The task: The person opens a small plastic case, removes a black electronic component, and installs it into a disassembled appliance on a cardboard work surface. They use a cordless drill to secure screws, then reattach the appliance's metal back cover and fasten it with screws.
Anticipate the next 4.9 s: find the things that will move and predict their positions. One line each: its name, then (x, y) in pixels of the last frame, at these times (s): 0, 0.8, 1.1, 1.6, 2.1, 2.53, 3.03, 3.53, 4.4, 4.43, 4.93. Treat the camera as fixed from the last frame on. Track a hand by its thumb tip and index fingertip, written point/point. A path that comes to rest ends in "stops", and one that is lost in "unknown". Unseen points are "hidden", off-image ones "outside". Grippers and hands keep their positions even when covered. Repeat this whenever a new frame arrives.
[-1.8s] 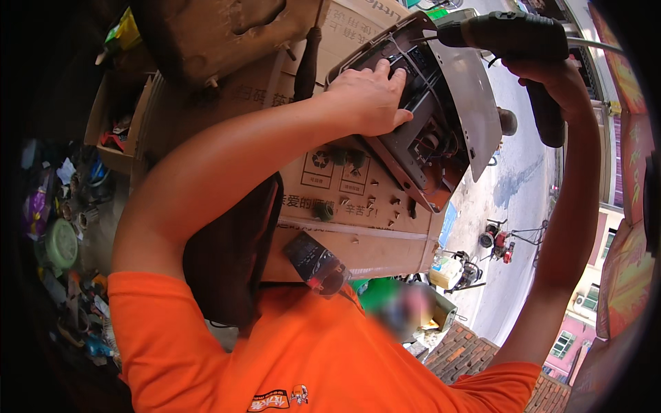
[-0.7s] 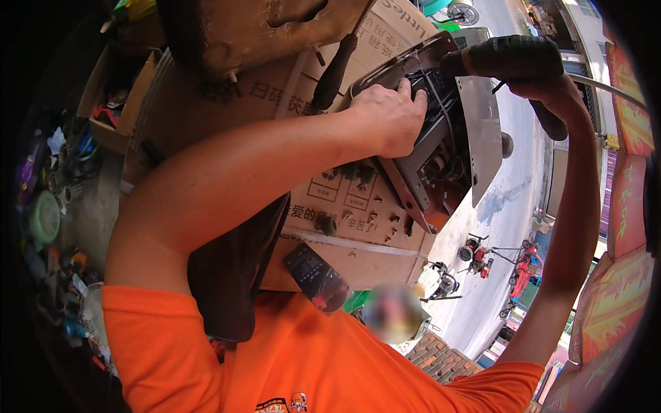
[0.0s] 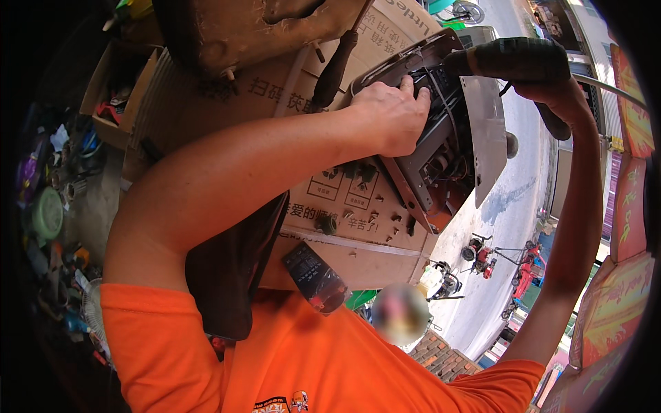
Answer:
cordless drill: (524, 64) (522, 61) (525, 67) (521, 60) (558, 77) (535, 246) (478, 305) (449, 303) (447, 320) (451, 322) (241, 344)
left hand: (406, 120)/(420, 89) (405, 121)/(417, 88) (406, 121)/(420, 89) (405, 121)/(419, 88) (407, 126)/(417, 90) (420, 112)/(405, 80) (413, 101)/(398, 72) (412, 96)/(405, 52) (334, 351)/(370, 311) (341, 367)/(380, 329) (271, 383)/(236, 356)
right hand: (521, 90)/(520, 73) (521, 87)/(518, 69) (520, 89)/(520, 72) (521, 85)/(519, 66) (553, 104)/(553, 80) (513, 260)/(528, 246) (447, 297)/(468, 287) (436, 317)/(445, 296) (422, 364)/(431, 314) (426, 371)/(434, 315) (290, 400)/(278, 386)

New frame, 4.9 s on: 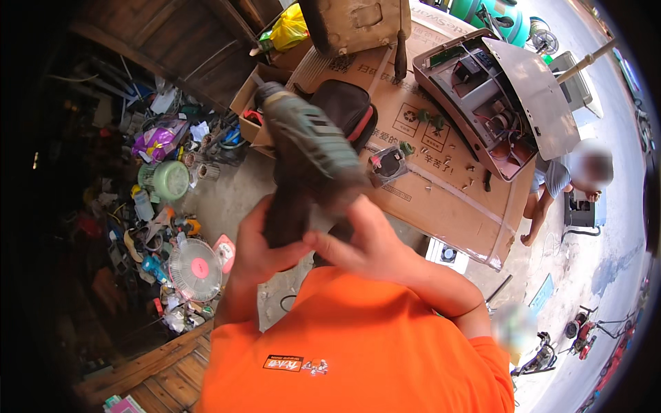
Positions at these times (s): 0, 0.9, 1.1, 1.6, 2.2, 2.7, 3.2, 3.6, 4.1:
cordless drill: (308, 155) (331, 82) (328, 82) (341, 88) (341, 88) (341, 88) hidden hidden hidden
grey metal back cover: (532, 95) (532, 95) (532, 95) (532, 95) (546, 98) (502, 97) (491, 101) stops
left hand: (307, 245)/(296, 202) (319, 113)/(308, 103) (312, 111)/(301, 101) (425, 49)/(422, 42) (468, 17)/(468, 22) (438, 40)/(435, 42) (425, 57)/(417, 52) (424, 57)/(413, 50) (424, 53)/(414, 46)
right hand: (312, 242)/(312, 189) (388, 236)/(386, 220) (491, 217)/(483, 211) (556, 158)/(548, 154) (574, 141)/(571, 136) (545, 153)/(540, 146) (524, 157)/(524, 164) (518, 160)/(523, 174) (528, 158)/(530, 162)

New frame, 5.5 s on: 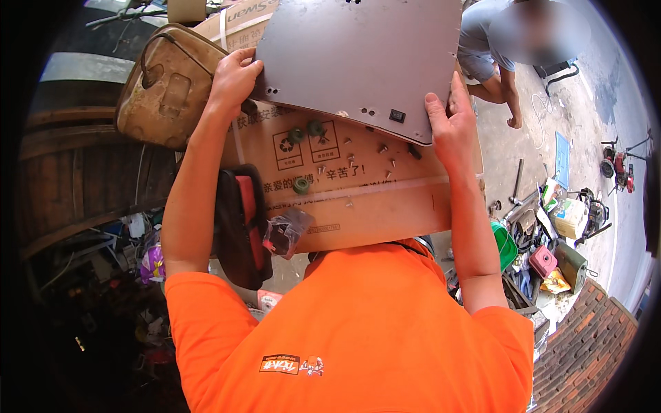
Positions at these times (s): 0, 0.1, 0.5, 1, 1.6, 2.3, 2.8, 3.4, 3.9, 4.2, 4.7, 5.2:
grey metal back cover: (357, 58) (359, 58) (362, 60) (362, 63) (362, 60) (361, 61) (362, 59) (363, 64) (366, 63) (367, 61) (364, 57) (370, 53)
small silver screw: (387, 174) (387, 174) (387, 174) (387, 174) (387, 174) (387, 174) (387, 174) (387, 174) (390, 174) (390, 163) (372, 111) (375, 112)
left hand: (261, 62)/(258, 52) (262, 62)/(260, 52) (266, 65)/(258, 51) (266, 69)/(259, 53) (265, 66)/(258, 52) (264, 67)/(261, 56) (267, 66)/(260, 54) (268, 65)/(264, 52) (267, 63)/(262, 52) (267, 64)/(263, 53) (273, 63)/(268, 50) (275, 63)/(269, 48)
right hand: (429, 94)/(450, 69) (430, 96)/(451, 70) (434, 103)/(455, 73) (436, 107)/(458, 78) (435, 108)/(455, 78) (438, 108)/(443, 81) (441, 107)/(446, 79) (459, 154)/(459, 147) (394, 177)/(396, 173) (398, 170)/(403, 164) (385, 112)/(381, 108) (388, 111)/(386, 107)

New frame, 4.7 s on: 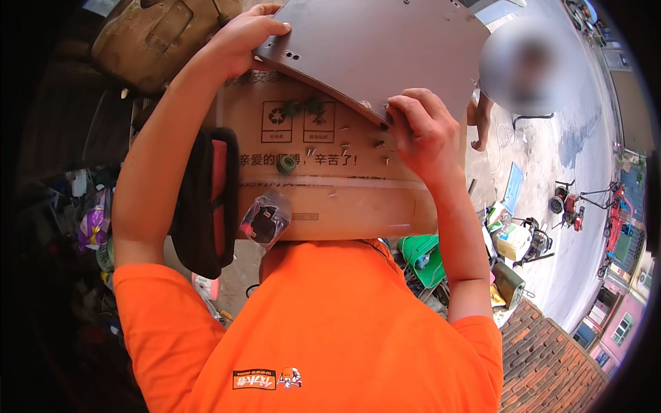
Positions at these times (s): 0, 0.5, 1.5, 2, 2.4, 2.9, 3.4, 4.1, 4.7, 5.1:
grey metal back cover: (377, 50) (383, 47) (387, 54) (383, 49) (386, 49) (377, 38) (388, 23) (398, 15) (404, 27) (407, 21)
open appliance body: (325, 90) (328, 87) (331, 87) (323, 83) (336, 88) (319, 78) (339, 86) (345, 89) (360, 99) (346, 88)
small silver screw: hidden hidden hidden hidden (348, 147) (329, 110) (292, 56) (288, 61) hidden hidden
left hand: (288, 25)/(283, 11) (289, 25)/(284, 10) (292, 27)/(289, 10) (296, 27)/(296, 11) (297, 26)/(296, 11) (296, 28)/(291, 12) (303, 29)/(300, 11) stops
right hand: (396, 110)/(396, 104) (399, 109)/(398, 105) (363, 153)/(365, 149) (358, 133)/(349, 126) (370, 152)/(367, 151) (353, 117)/(349, 108) (297, 61)/(311, 48) (308, 54)/(306, 51) (280, 61)/(311, 46) (302, 45)/(313, 42)

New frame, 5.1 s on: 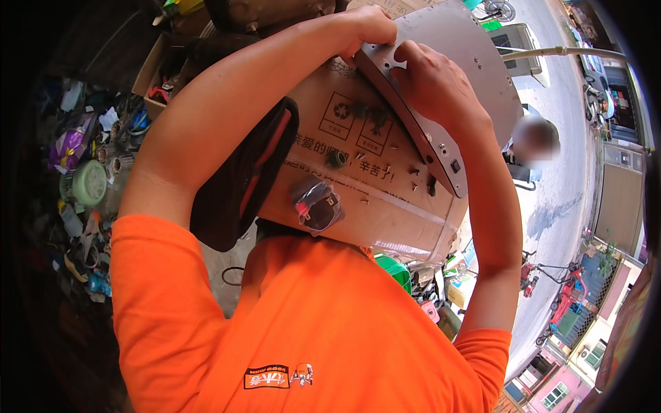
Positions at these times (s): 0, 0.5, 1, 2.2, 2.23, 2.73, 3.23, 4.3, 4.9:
grey metal back cover: (475, 83) (467, 83) (441, 91) (439, 88) (439, 88) (457, 109) (430, 117) (451, 131) (443, 134)
open appliance body: (401, 112) (421, 150) hidden hidden hidden hidden hidden hidden hidden
small silver screw: hidden hidden (359, 146) (509, 106) (510, 107) (517, 146) (520, 135) (509, 130) (508, 117)
left hand: (391, 44)/(391, 24) (392, 43)/(389, 25) (384, 40)/(377, 24) (410, 1)/(376, 17) (412, 2)/(378, 19) (433, 22)/(403, 36) (434, 26)/(408, 41) (515, 104)/(488, 90) (508, 103)/(484, 92)
right hand: (398, 63)/(404, 63) (387, 84)/(397, 81) (365, 170)/(365, 160) (516, 107)/(510, 106) (516, 107)/(510, 107) (520, 146)/(516, 146) (521, 137)/(519, 135) (512, 132)/(508, 129) (508, 121)/(511, 115)

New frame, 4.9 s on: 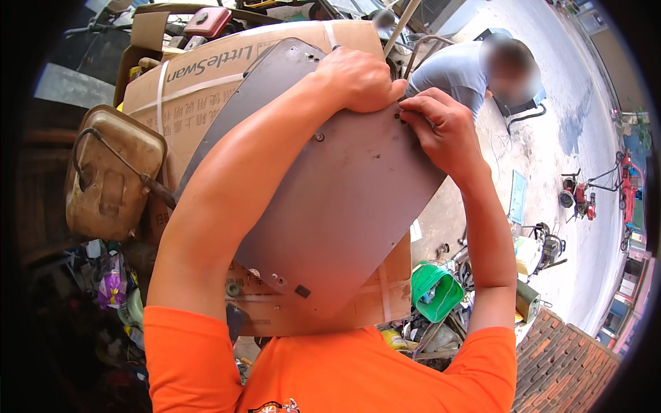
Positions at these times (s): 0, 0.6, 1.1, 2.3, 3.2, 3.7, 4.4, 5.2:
grey metal back cover: (336, 191) (338, 194) (337, 191) (339, 191) (332, 175) (326, 182) (336, 187) (342, 181)
left hand: (400, 85)/(366, 94) (397, 81)/(372, 90) (396, 83)/(376, 85) (379, 73)/(363, 68) (396, 81)/(373, 84) (393, 81)/(375, 76) (398, 78)/(384, 74) (394, 83)/(394, 85)
right hand: (407, 116)/(404, 106) (411, 116)/(403, 108) (413, 109)/(412, 106) (399, 108)/(388, 100) (405, 112)/(407, 112) (387, 103)/(402, 109) (248, 289)/(252, 287) (371, 96)/(358, 73)

